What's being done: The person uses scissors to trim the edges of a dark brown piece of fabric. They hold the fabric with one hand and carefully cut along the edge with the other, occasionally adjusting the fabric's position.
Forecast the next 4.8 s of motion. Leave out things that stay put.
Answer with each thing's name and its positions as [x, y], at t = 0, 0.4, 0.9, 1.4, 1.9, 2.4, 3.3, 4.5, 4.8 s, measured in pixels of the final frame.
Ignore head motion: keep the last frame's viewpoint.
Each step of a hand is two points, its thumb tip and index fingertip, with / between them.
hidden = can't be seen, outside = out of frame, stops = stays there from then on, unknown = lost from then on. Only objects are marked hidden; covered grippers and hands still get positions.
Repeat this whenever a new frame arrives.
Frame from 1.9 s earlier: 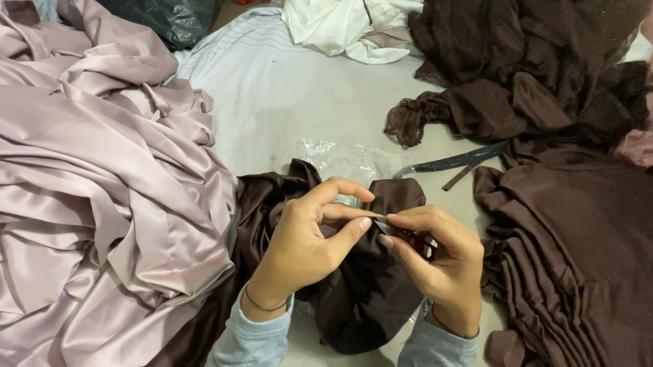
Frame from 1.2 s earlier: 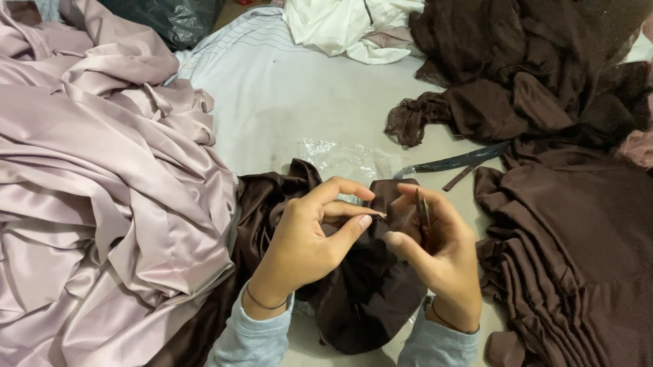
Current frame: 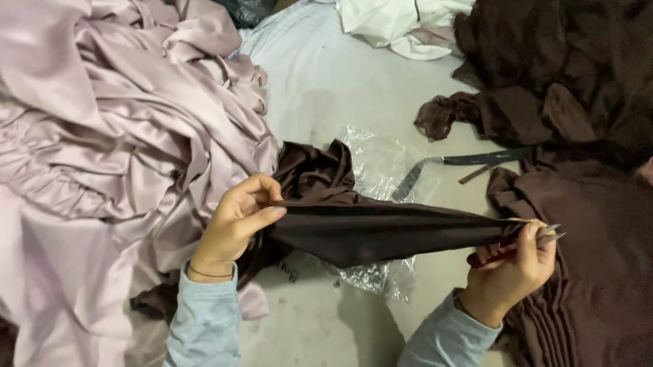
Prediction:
dark brown satin garment: [332, 212] [317, 218] [311, 199] [312, 195] [325, 194] [321, 197] [317, 207] stops
red-handled thread snips: [515, 247] [462, 285] [461, 273] [379, 262] [362, 287] [401, 293] [432, 319] [421, 302] [382, 299]
left hand: [284, 208]/[276, 201] [253, 240]/[244, 240] [266, 266]/[265, 247] [300, 261]/[297, 237] [304, 269]/[305, 262] [300, 276]/[304, 272] [271, 281]/[272, 281] [324, 272]/[317, 281] [326, 273]/[318, 284]
right hand: [536, 222]/[523, 232] [467, 253]/[467, 265] [445, 256]/[450, 247] [354, 262]/[356, 237] [353, 281]/[355, 274] [376, 289]/[380, 281] [420, 293]/[433, 323] [409, 285]/[416, 250] [365, 296]/[380, 284]

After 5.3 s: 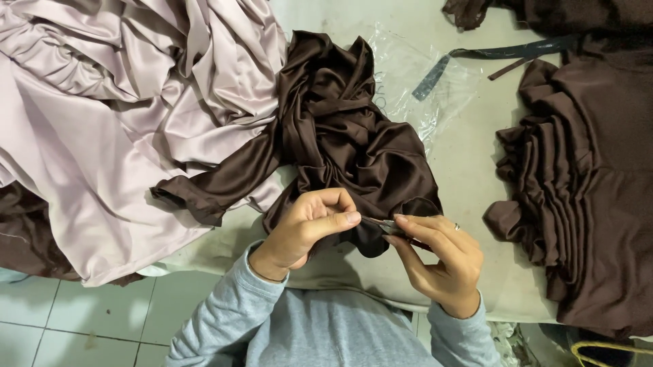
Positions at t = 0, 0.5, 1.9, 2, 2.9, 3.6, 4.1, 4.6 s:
red-handled thread snips: [406, 236] [396, 225] [417, 232] [410, 233] [437, 227] [411, 256] [418, 248] [416, 248]
left hand: [359, 215]/[348, 226] [357, 212]/[347, 223] [311, 212]/[299, 215] [312, 217]/[300, 219] [359, 225]/[347, 221] [371, 236]/[375, 218] [373, 224]/[379, 207] [361, 232]/[373, 206]
right hand: [386, 234]/[400, 222] [394, 221]/[394, 222] [404, 227]/[418, 197] [390, 229]/[403, 205] [410, 214]/[410, 211] [392, 254]/[411, 245] [383, 240]/[399, 223] [419, 216]/[417, 212]

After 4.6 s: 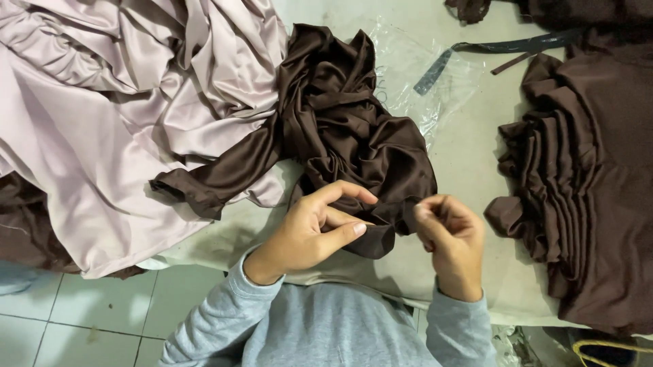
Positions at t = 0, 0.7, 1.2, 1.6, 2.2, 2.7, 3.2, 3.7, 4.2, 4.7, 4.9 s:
red-handled thread snips: [415, 243] [412, 243] [415, 242] [409, 242] [442, 243] [453, 211] [411, 230] [411, 228] [416, 228] [421, 250] [412, 247]
left hand: [360, 226]/[372, 200] [364, 224]/[377, 206] [365, 224]/[379, 207] [367, 224]/[383, 208] [363, 217]/[378, 201] [359, 210]/[372, 194] [358, 206]/[372, 185] [362, 208]/[378, 190] [363, 209]/[377, 192] [367, 212]/[379, 195] [369, 215]/[379, 201]
right hand: [419, 211]/[417, 207] [395, 239]/[410, 229] [397, 240]/[414, 229] [397, 238]/[408, 227] [391, 247]/[419, 207] [442, 201]/[442, 166] [391, 230]/[414, 200] [393, 224]/[415, 209] [399, 224]/[414, 211] [378, 237]/[393, 218] [385, 226]/[388, 223]

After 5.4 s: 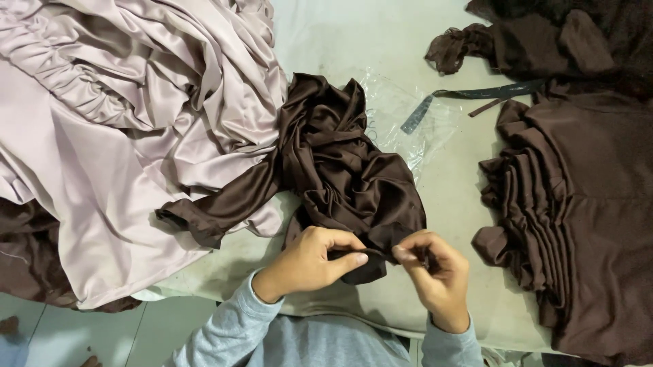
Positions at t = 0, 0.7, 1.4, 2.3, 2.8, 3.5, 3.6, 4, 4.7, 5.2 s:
red-handled thread snips: [428, 260] [411, 253] [400, 249] [412, 242] [405, 233] [398, 239] [399, 239] [396, 239] [429, 235] [456, 242]
left hand: [366, 257]/[367, 256] [364, 237]/[378, 233] [368, 246]/[382, 241] [347, 226]/[357, 224] [347, 227]/[358, 227] [352, 227]/[363, 226] [352, 227]/[363, 227] [356, 229]/[366, 229] [354, 228]/[364, 227] [325, 221]/[340, 214]
right hand: [401, 249]/[402, 254] [395, 251]/[404, 233] [390, 245]/[392, 239] [407, 243]/[411, 237] [409, 233]/[405, 225] [403, 239]/[398, 228] [403, 239]/[400, 228] [403, 237]/[397, 233] [403, 241]/[412, 211] [429, 230]/[432, 241]

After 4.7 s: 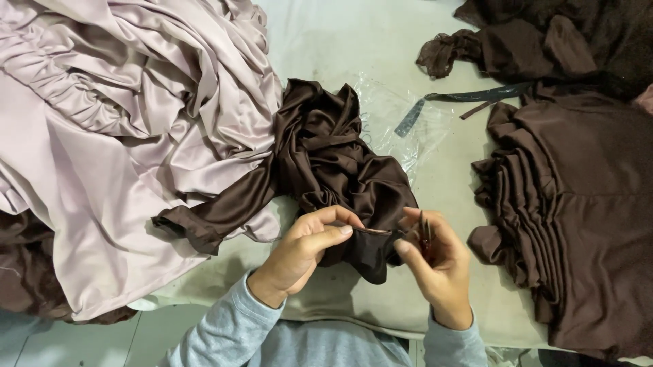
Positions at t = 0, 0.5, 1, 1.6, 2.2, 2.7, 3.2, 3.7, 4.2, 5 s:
dark brown satin garment: [337, 176] [338, 176] [337, 171] [337, 170] [339, 169] [341, 169] [339, 171] [320, 188] [314, 185] [315, 176]
red-handled thread snips: [424, 234] [451, 241] [426, 231] [408, 240] [415, 245] [418, 246] [429, 251] [479, 249] [487, 250] hidden
left hand: [351, 230]/[361, 229] [322, 224]/[337, 216] [357, 235]/[338, 229] [354, 231]/[328, 234] [370, 233]/[349, 238] [376, 235]/[356, 240] [384, 239]/[365, 235] [289, 227]/[267, 232] [354, 231]/[350, 239] [352, 209]/[341, 222]
right hand: [399, 242]/[408, 212] [425, 230]/[428, 241] [409, 230]/[407, 221] [403, 237]/[416, 218] [410, 243]/[419, 233] [412, 243]/[424, 234] [395, 242]/[395, 237] [449, 235]/[452, 237] [456, 232]/[460, 236] [469, 246]/[468, 201]

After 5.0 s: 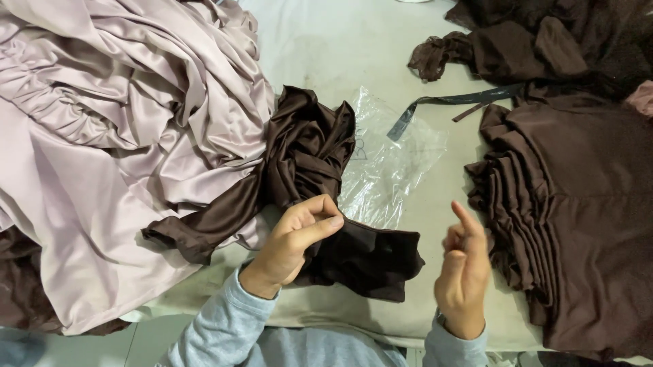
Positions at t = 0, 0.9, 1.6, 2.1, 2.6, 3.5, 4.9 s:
red-handled thread snips: hidden [402, 247] [420, 248] [425, 264] [413, 272] [450, 245] [410, 253]
left hand: [342, 219]/[331, 232] [342, 222]/[332, 235] [344, 221]/[332, 235] [348, 223]/[336, 236] [352, 228]/[342, 241] [345, 213]/[335, 227] [350, 220]/[337, 235]
right hand: [459, 252]/[458, 206] [400, 245]/[402, 236] [408, 242]/[418, 228] [389, 249]/[401, 241] [386, 251]/[389, 244] [431, 232]/[444, 200] [387, 246]/[399, 236]

